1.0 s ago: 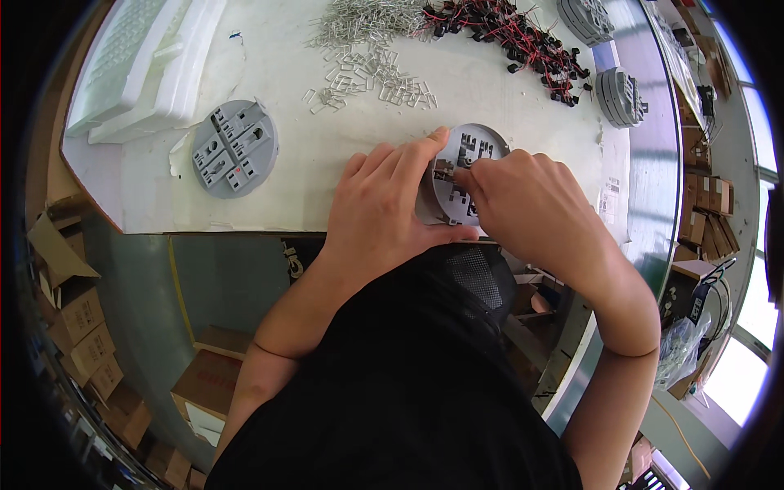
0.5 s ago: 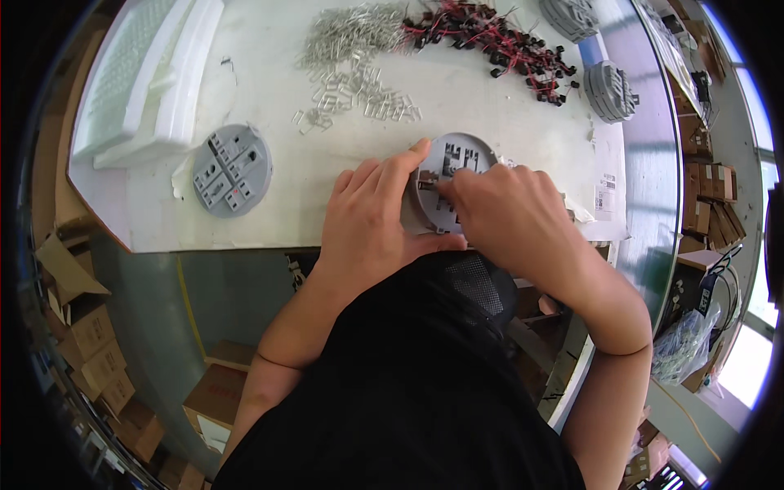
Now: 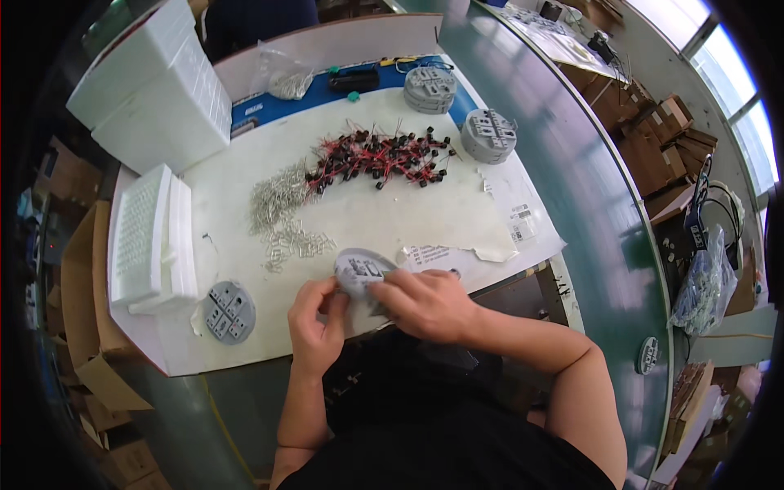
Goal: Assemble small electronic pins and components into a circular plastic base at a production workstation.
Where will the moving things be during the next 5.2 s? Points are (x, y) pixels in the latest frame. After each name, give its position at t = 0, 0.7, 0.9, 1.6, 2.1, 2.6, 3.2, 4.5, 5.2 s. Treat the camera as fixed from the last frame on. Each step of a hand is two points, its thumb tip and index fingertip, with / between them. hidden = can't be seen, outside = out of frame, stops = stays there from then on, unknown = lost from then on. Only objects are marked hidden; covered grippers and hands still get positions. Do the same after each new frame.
round gray plastic base: (365, 279) (578, 177) stops
round gray plastic base: (229, 311) (234, 313) (229, 314) (353, 289) (353, 284) (353, 284) (353, 284) (366, 275) (372, 284)
black component with red wires: hidden hidden hidden (408, 195) (375, 270) (388, 290) (394, 287) (384, 277) (389, 284)
metal tweezers: hidden (537, 137) (394, 189) (455, 204) (421, 262) (435, 284) (439, 285) (415, 259) (393, 255)
left hand: (341, 299)/(339, 284) (261, 330)/(210, 295) (256, 323)/(201, 294) (376, 293)/(337, 251) (368, 291)/(352, 274) (370, 301)/(367, 297) (372, 302)/(365, 298) (373, 280)/(354, 254) (382, 286)/(366, 260)
right hand: (393, 291)/(389, 268) (524, 144)/(525, 140) (397, 192)/(391, 186) (415, 194)/(410, 184) (384, 276)/(374, 261) (396, 288)/(385, 278) (401, 296)/(394, 279) (404, 254)/(406, 267) (368, 226)/(382, 246)

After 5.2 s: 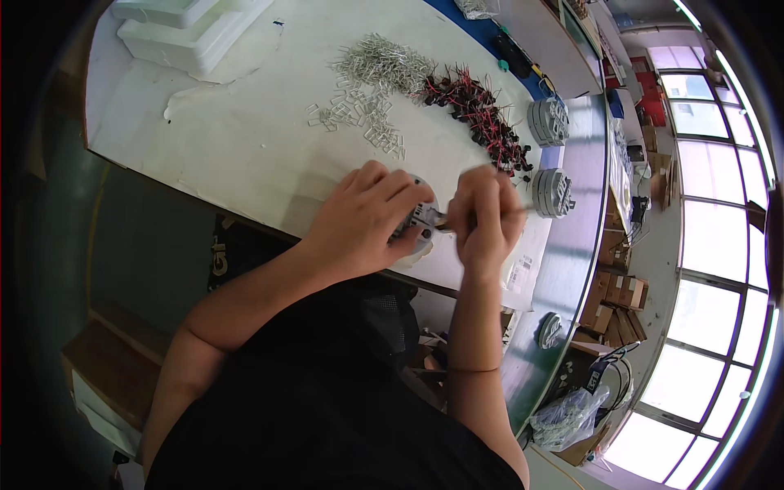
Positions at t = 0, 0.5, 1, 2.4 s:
metal tweezers: (472, 220) (438, 148) (463, 186) (472, 201)
left hand: (412, 228)/(429, 197) (394, 218)/(403, 193) (398, 226)/(418, 172) (390, 210)/(406, 167)
right hand: (483, 182)/(460, 202) (414, 163)/(418, 152) (434, 198)/(436, 199) (456, 177)/(445, 188)

